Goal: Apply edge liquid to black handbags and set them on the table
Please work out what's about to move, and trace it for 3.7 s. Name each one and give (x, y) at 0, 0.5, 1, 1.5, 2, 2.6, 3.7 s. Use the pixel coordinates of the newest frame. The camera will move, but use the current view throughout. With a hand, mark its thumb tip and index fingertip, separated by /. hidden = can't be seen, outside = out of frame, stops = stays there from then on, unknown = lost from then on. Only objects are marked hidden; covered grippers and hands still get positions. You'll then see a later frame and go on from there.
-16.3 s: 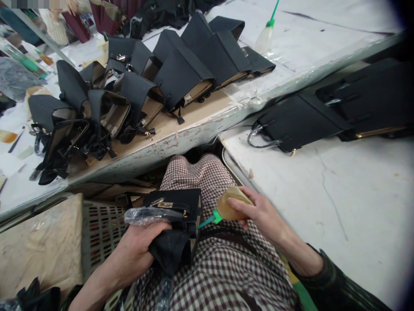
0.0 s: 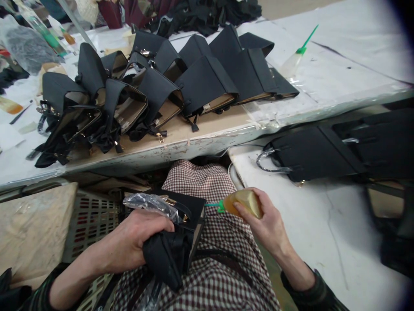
black handbag with gold clasp: (173, 230) (169, 240) (171, 242) (172, 240) (172, 237) (173, 233) hidden
amber squeeze bottle with green nozzle: (241, 204) (241, 214) (242, 221) (239, 231) (243, 248) (244, 241) (271, 231)
left hand: (163, 240)/(170, 243) (158, 260)/(168, 260) (157, 264)/(167, 265) (160, 258)/(170, 259) (159, 256)/(169, 255) (158, 248)/(168, 247) unknown
right hand: (236, 203)/(244, 193) (237, 207)/(242, 202) (239, 211)/(240, 211) (236, 221)/(233, 221) (242, 238)/(237, 234) (243, 234)/(241, 226) (272, 225)/(244, 222)

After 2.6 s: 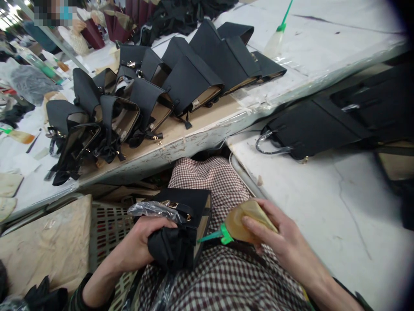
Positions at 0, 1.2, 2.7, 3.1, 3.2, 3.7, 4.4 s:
black handbag with gold clasp: (180, 225) hidden hidden (170, 191) (171, 193) (161, 206) (162, 228)
amber squeeze bottle with green nozzle: (246, 222) (267, 207) hidden hidden hidden (227, 206) (219, 205)
right hand: (243, 215)/(243, 209) (268, 201)/(241, 203) unknown

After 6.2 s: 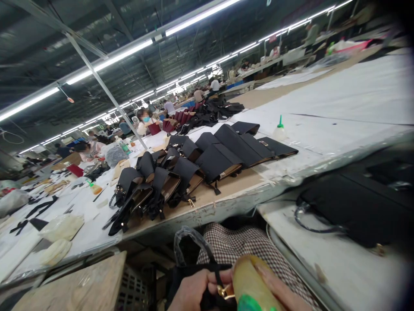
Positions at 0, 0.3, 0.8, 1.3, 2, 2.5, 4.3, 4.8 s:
black handbag with gold clasp: (201, 287) (197, 287) outside outside outside (198, 310) (181, 308) (206, 308)
amber squeeze bottle with green nozzle: hidden hidden (287, 302) (244, 268) (243, 285) (240, 294) hidden (247, 273)
left hand: outside/(225, 291) (216, 310)/(219, 296) (209, 302)/(216, 272) outside/(240, 304) (197, 304)/(207, 288) (215, 309)/(223, 290) (179, 252)/(176, 258) (198, 260)/(197, 261)

